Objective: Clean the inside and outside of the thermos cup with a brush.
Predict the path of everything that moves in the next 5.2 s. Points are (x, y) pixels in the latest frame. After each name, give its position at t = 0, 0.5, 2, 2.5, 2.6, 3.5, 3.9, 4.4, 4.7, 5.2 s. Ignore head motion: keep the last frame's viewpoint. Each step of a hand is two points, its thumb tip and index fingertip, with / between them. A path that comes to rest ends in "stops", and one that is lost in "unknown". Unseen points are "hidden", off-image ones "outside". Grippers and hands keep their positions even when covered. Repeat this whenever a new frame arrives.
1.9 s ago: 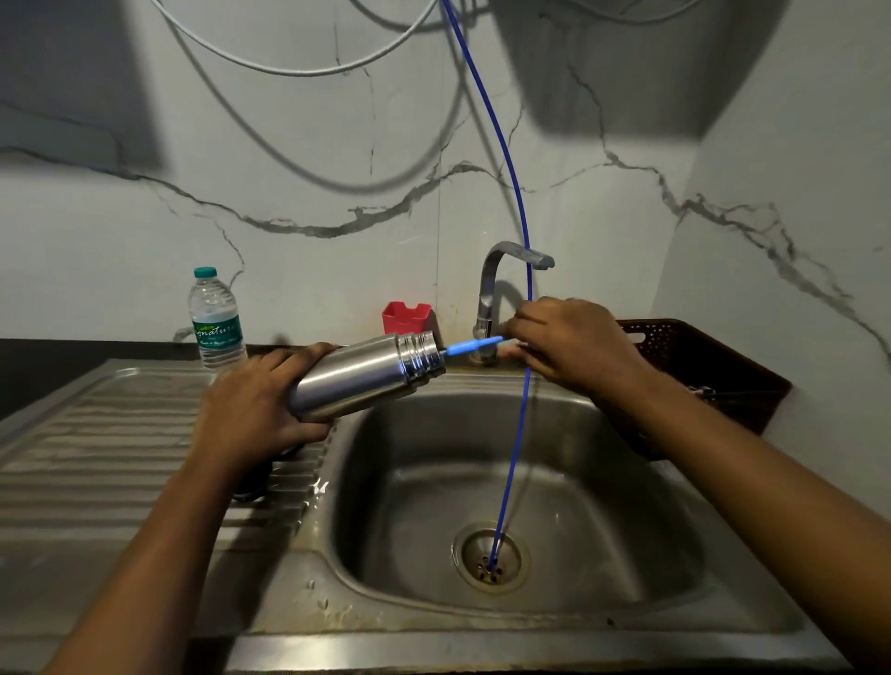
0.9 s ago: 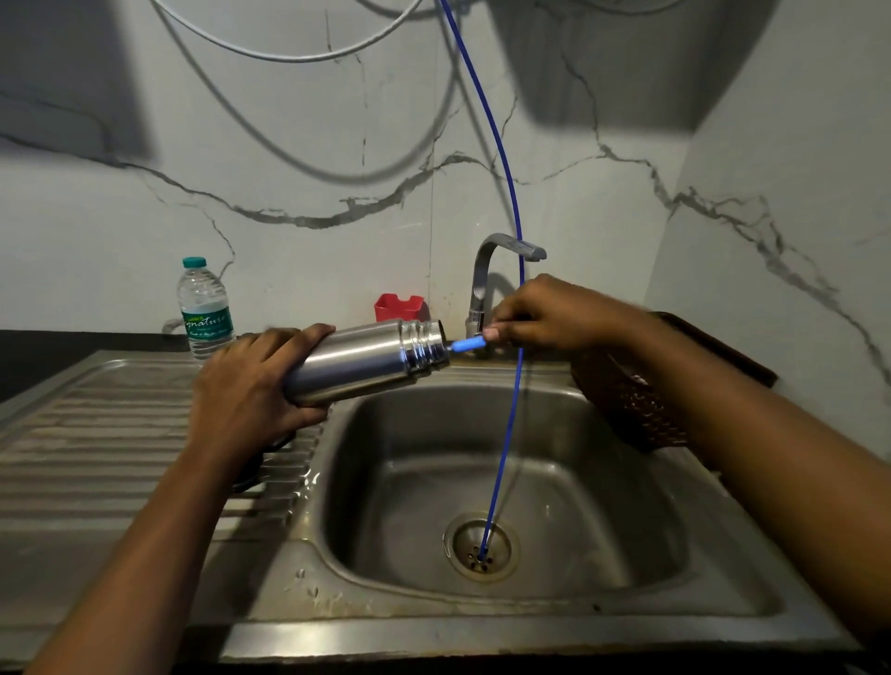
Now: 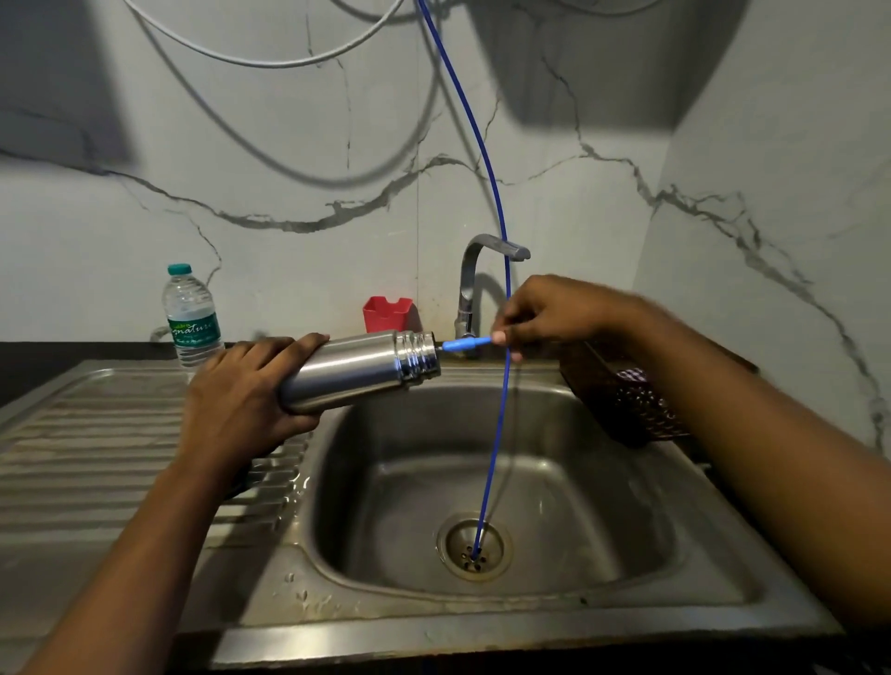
stainless steel thermos: (336, 374) (333, 369) (351, 377) (342, 372) (347, 374) (311, 352) (326, 357) (319, 357) (324, 360) (301, 368)
blue and white bottle brush: (454, 345) (451, 345) (469, 359) (461, 341) (467, 343) (460, 270) (462, 259) (521, 240) (529, 235) (553, 210)
left hand: (319, 414)/(317, 340) (319, 411)/(315, 335) (331, 422)/(329, 348) (325, 415)/(324, 340) (330, 416)/(326, 343) (305, 403)/(286, 322) (327, 408)/(301, 327) (317, 412)/(301, 328) (320, 415)/(307, 335) (303, 422)/(296, 342)
right hand: (492, 336)/(495, 345) (488, 336)/(493, 349) (502, 344)/(513, 369) (493, 332)/(508, 349) (497, 329)/(512, 356) (516, 243)/(496, 237) (490, 245)/(486, 242) (550, 224)/(540, 229) (556, 223)/(542, 229) (579, 202)/(569, 207)

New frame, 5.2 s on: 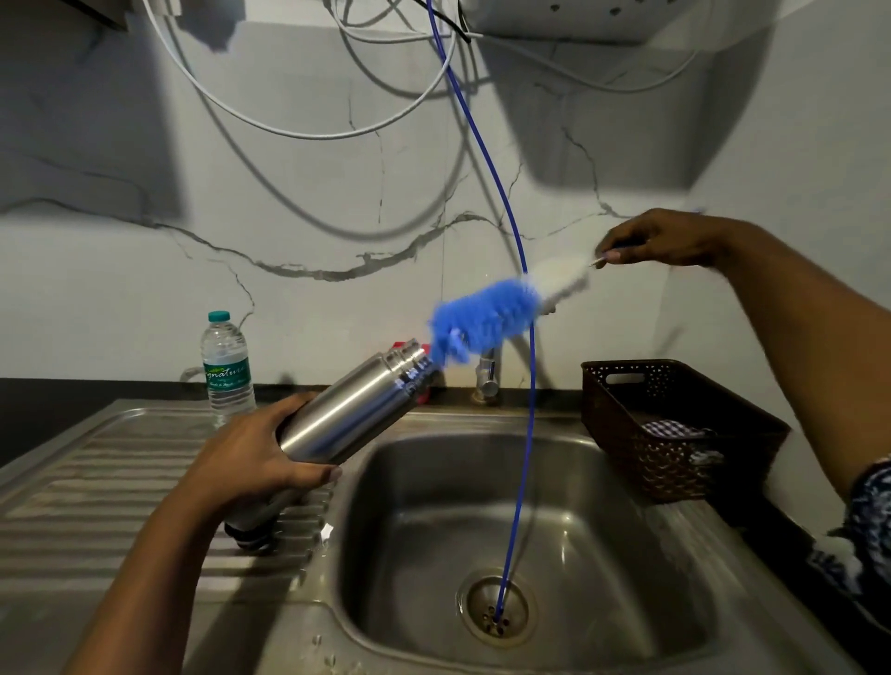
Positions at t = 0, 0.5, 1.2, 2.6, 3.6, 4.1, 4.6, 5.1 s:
stainless steel thermos: (338, 420) (344, 400) (340, 419) (362, 434) (349, 430) (381, 438) (388, 442) (392, 452)
blue and white bottle brush: (581, 270) (577, 293) (454, 309) (543, 315) (460, 263) (560, 327) (559, 373) (545, 383)
left hand: (340, 476)/(332, 394) (366, 429)/(349, 393) (358, 419)/(351, 421) (381, 429)/(371, 434) (348, 421)/(369, 433) (381, 434)/(401, 445) (394, 445)/(408, 454) (403, 455)/(410, 454)
right hand: (606, 263)/(596, 268) (610, 277)/(608, 280) (473, 284)/(473, 288) (576, 314)/(564, 318) (481, 236)/(481, 228) (602, 334)/(581, 325) (596, 384)/(581, 364) (576, 393)/(560, 376)

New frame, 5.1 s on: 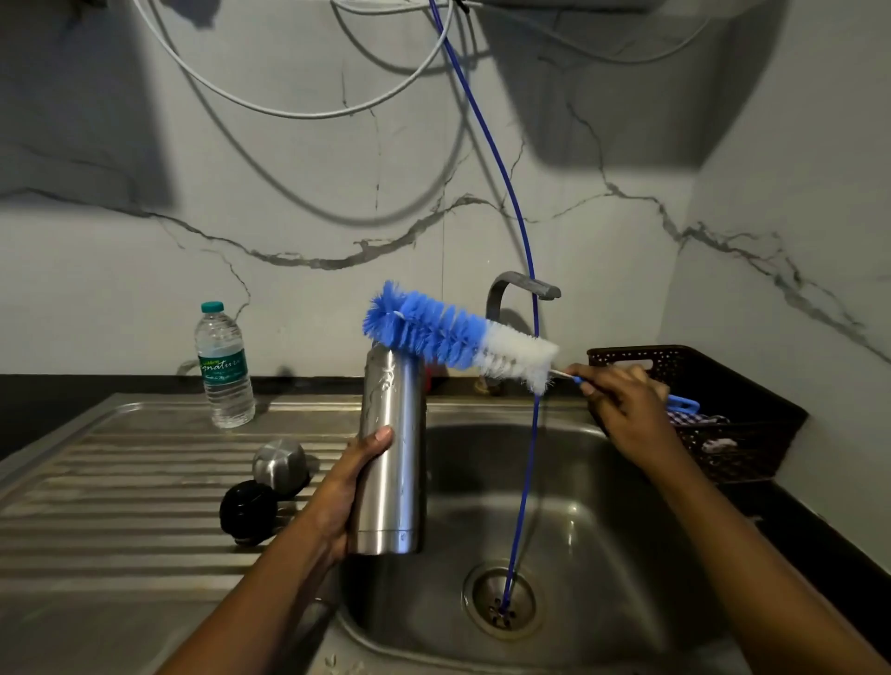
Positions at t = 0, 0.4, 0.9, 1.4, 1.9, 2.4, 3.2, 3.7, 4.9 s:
stainless steel thermos: (391, 444) (390, 442) (382, 442) (377, 453) (367, 441) (353, 442) (351, 445) (354, 450) (345, 444)
blue and white bottle brush: (550, 370) (553, 373) (557, 381) (519, 379) (521, 386) (518, 388) (495, 392) (491, 393) (512, 400)
left hand: (402, 448)/(411, 445) (382, 440)/(412, 435) (382, 452)/(413, 444) (373, 422)/(412, 440) (353, 419)/(392, 418) (343, 422)/(389, 425) (337, 425)/(386, 422) (331, 414)/(384, 417) (322, 412)/(381, 416)
right hand: (583, 381)/(566, 363) (587, 388)/(567, 368) (591, 392)/(573, 375) (550, 390)/(530, 374) (552, 401)/(534, 383) (552, 404)/(533, 385) (525, 405)/(511, 390) (524, 408)/(506, 392) (542, 418)/(530, 399)

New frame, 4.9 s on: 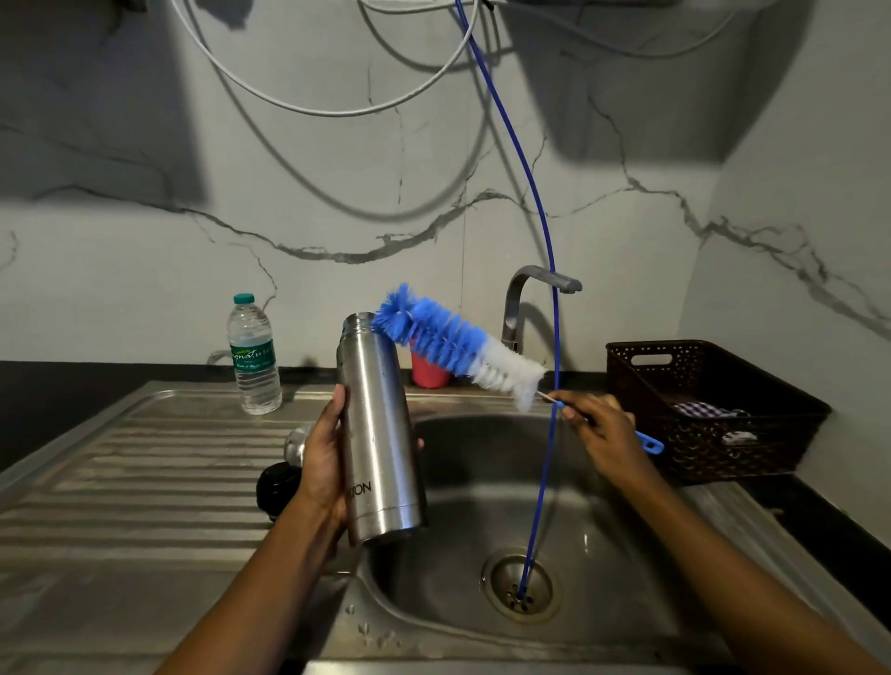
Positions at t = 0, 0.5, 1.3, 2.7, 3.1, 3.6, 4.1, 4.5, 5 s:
stainless steel thermos: (376, 427) (371, 432) (355, 426) (380, 429) (378, 427) (356, 414) (342, 412) (370, 425) (381, 428)
blue and white bottle brush: (533, 390) (504, 389) (546, 305) (567, 251) (549, 370) (571, 432) (564, 438) (512, 357) (552, 391)
left hand: (357, 396)/(407, 403) (346, 404)/(410, 408) (325, 383)/(380, 392) (352, 393)/(390, 404) (345, 393)/(391, 404) (325, 389)/(373, 389) (303, 382)/(351, 383) (341, 395)/(398, 401) (351, 386)/(404, 395)
right hand: (562, 408)/(552, 390) (533, 411)/(521, 391) (578, 310)/(564, 300) (595, 242)/(594, 246) (584, 375)/(563, 360) (601, 433)/(576, 415) (588, 444)/(569, 427) (538, 366)/(524, 346) (575, 400)/(560, 385)

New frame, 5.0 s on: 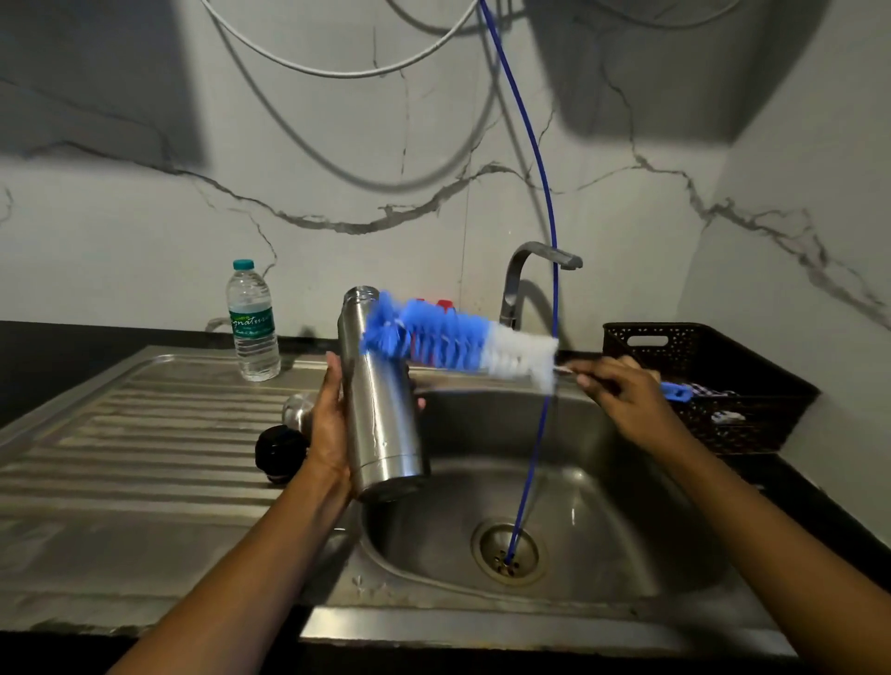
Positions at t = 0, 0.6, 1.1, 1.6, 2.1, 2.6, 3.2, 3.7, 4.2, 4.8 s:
stainless steel thermos: (379, 394) (379, 400) (374, 379) (382, 396) (384, 389) (382, 392) (377, 396) (366, 382) (369, 391) (356, 382)
blue and white bottle brush: (548, 365) (559, 391) (595, 440) (558, 392) (533, 330) (554, 377) (574, 401) (585, 455) (567, 434) (569, 424)
left hand: (350, 351)/(402, 363) (353, 361)/(402, 365) (355, 355)/(398, 369) (355, 354)/(397, 364) (353, 355)/(403, 365) (361, 368)/(407, 366) (364, 365)/(411, 368) (344, 367)/(399, 363) (360, 358)/(415, 357) (330, 353)/(382, 343)
right hand: (571, 374)/(556, 359) (582, 397)/(566, 381) (631, 444)/(602, 421) (583, 394)/(567, 385) (559, 340)/(546, 327) (579, 384)/(569, 369) (600, 409)/(584, 393) (623, 462)/(598, 438) (588, 444)/(572, 428) (591, 435)/(582, 423)

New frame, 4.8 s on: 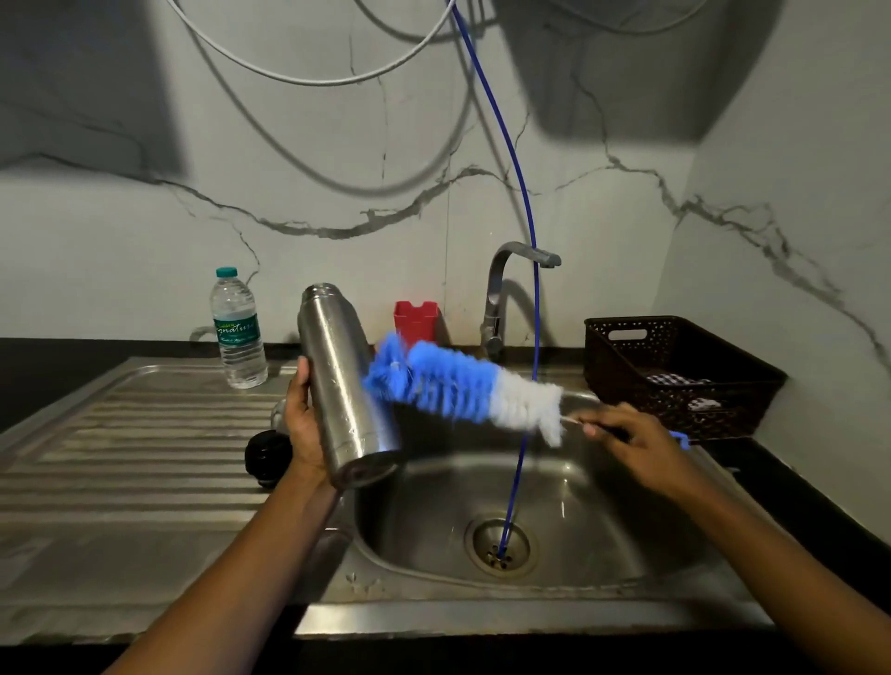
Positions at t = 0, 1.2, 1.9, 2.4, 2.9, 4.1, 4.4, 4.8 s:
stainless steel thermos: (344, 384) (336, 355) (336, 361) (344, 365) (339, 363) (360, 365) (395, 357) (452, 359)
blue and white bottle brush: (553, 416) (605, 450) (577, 465) (595, 461) (611, 456) (631, 460) (612, 405) (588, 404)
left hand: (316, 356)/(368, 345) (358, 347)/(332, 334) (344, 352)/(330, 341) (350, 357)/(342, 341) (350, 357)/(336, 344) (384, 361)/(354, 343) (425, 368)/(385, 325) (444, 406)/(449, 322)
right hand: (573, 426)/(564, 415) (630, 458)/(604, 447) (601, 461)/(583, 468) (617, 459)/(601, 466) (644, 459)/(615, 449) (653, 461)/(639, 465) (642, 416)/(628, 425) (613, 428)/(599, 420)

